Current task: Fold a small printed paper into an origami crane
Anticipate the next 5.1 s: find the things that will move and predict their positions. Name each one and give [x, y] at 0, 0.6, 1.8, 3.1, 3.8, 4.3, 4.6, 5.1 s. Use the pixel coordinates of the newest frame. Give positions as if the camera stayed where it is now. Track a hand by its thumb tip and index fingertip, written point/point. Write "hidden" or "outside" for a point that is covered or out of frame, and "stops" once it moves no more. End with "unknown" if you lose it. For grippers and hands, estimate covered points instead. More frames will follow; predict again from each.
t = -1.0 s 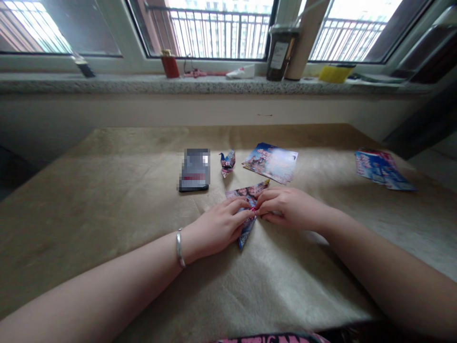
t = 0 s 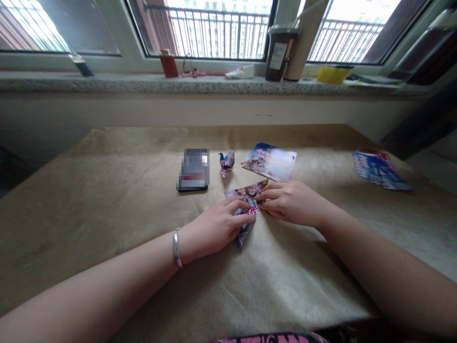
printed paper sheet for folding: [248, 205] [248, 206] [247, 204] [239, 194] [238, 194] stops
left hand: [245, 224]/[258, 221] [243, 227]/[257, 223] [243, 225]/[256, 221] [229, 213]/[240, 211] [230, 214]/[235, 211] [223, 214]/[220, 215] [218, 213]/[215, 216] [212, 211]/[207, 218]
right hand: [265, 209]/[262, 212] [271, 194]/[266, 195] [269, 185]/[266, 183] [251, 209]/[244, 211] stops

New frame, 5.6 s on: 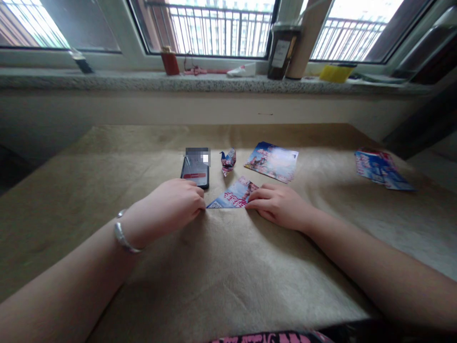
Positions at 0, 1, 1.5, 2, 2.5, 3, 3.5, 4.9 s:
left hand: [201, 207]/[201, 216] [211, 204]/[213, 207] [201, 202]/[204, 208] [194, 201]/[203, 207] [212, 202]/[216, 204] [220, 209]/[237, 201] [220, 210]/[235, 200] [222, 212]/[234, 206]
right hand: [256, 207]/[246, 209] [254, 205]/[243, 204] [255, 206]/[243, 204] [256, 206]/[244, 204] [257, 207]/[243, 204] [253, 204]/[243, 202] [264, 199]/[257, 203] [284, 194]/[282, 202]

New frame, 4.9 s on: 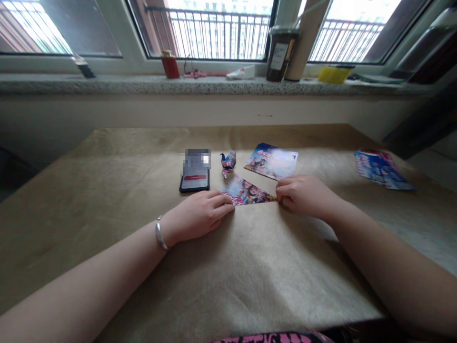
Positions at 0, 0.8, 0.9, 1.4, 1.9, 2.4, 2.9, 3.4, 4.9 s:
printed paper sheet for folding: [242, 192] [240, 211] [242, 211] [247, 207] [246, 203] [246, 202] [245, 203] [244, 205] [242, 201]
left hand: [224, 215]/[236, 209] [227, 213]/[236, 203] [226, 215]/[236, 206] [225, 218]/[235, 218] [220, 219]/[234, 220] [226, 218]/[240, 211] [226, 219]/[240, 216] [230, 222]/[242, 210] [228, 219]/[228, 217]
right hand: [285, 196]/[283, 204] [260, 207]/[248, 206] [258, 204]/[252, 204] [250, 214]/[246, 193] [255, 215]/[250, 198] [251, 217]/[245, 191] [251, 225]/[242, 204] [250, 225]/[243, 205] [257, 208]/[256, 209]

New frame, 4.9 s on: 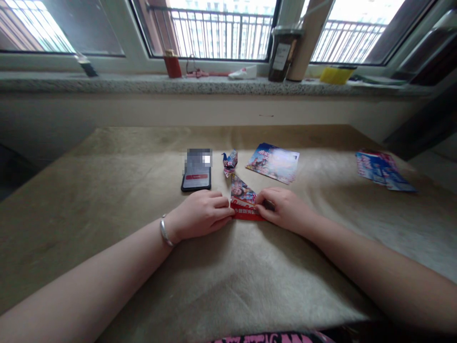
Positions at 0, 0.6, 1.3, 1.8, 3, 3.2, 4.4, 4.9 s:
printed paper sheet for folding: [244, 200] [249, 198] [248, 200] [249, 203] [247, 200] [247, 200] [247, 217] [247, 219]
left hand: [231, 217]/[231, 216] [232, 217]/[235, 217] [232, 220]/[240, 210] [233, 234]/[240, 210] [226, 218]/[244, 212] [226, 217]/[243, 211] [230, 229]/[245, 213] [230, 219]/[244, 210]
right hand: [259, 207]/[259, 208] [266, 196]/[270, 198] [266, 194]/[263, 170] [269, 197]/[260, 183] [272, 231]/[254, 217] [271, 236]/[254, 217] [270, 213]/[265, 213] [258, 209]/[257, 210]

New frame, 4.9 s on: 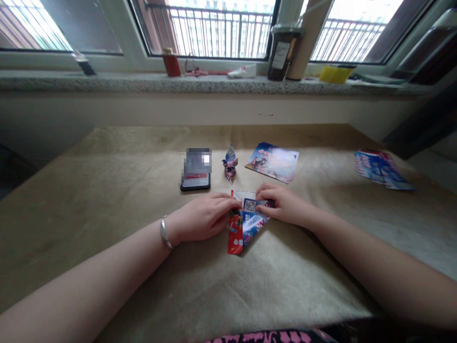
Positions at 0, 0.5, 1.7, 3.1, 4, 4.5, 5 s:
printed paper sheet for folding: [246, 218] [244, 216] [241, 214] stops
left hand: [229, 217]/[243, 209] [235, 223]/[250, 214] [231, 213]/[240, 210] [230, 211]/[232, 209] [234, 210]/[239, 200] stops
right hand: [257, 208]/[256, 209] [254, 202]/[251, 197] [255, 209]/[242, 202] [251, 209]/[237, 195] [250, 210]/[238, 195] [250, 210]/[244, 204] [251, 209]/[242, 205]

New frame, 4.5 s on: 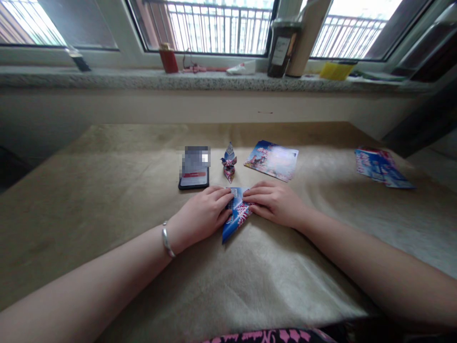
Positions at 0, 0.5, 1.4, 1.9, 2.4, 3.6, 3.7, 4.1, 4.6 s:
left hand: [232, 211]/[236, 197] [232, 210]/[238, 198] [234, 210]/[239, 199] [233, 211]/[241, 200] [231, 213]/[247, 204] [233, 220]/[251, 215] stops
right hand: [249, 209]/[242, 203] [250, 208]/[241, 203] [249, 208]/[244, 205] [248, 212]/[249, 211] [254, 212]/[251, 215] [261, 214]/[252, 219] [261, 214]/[254, 219] [259, 214]/[257, 218] [262, 212]/[263, 217]

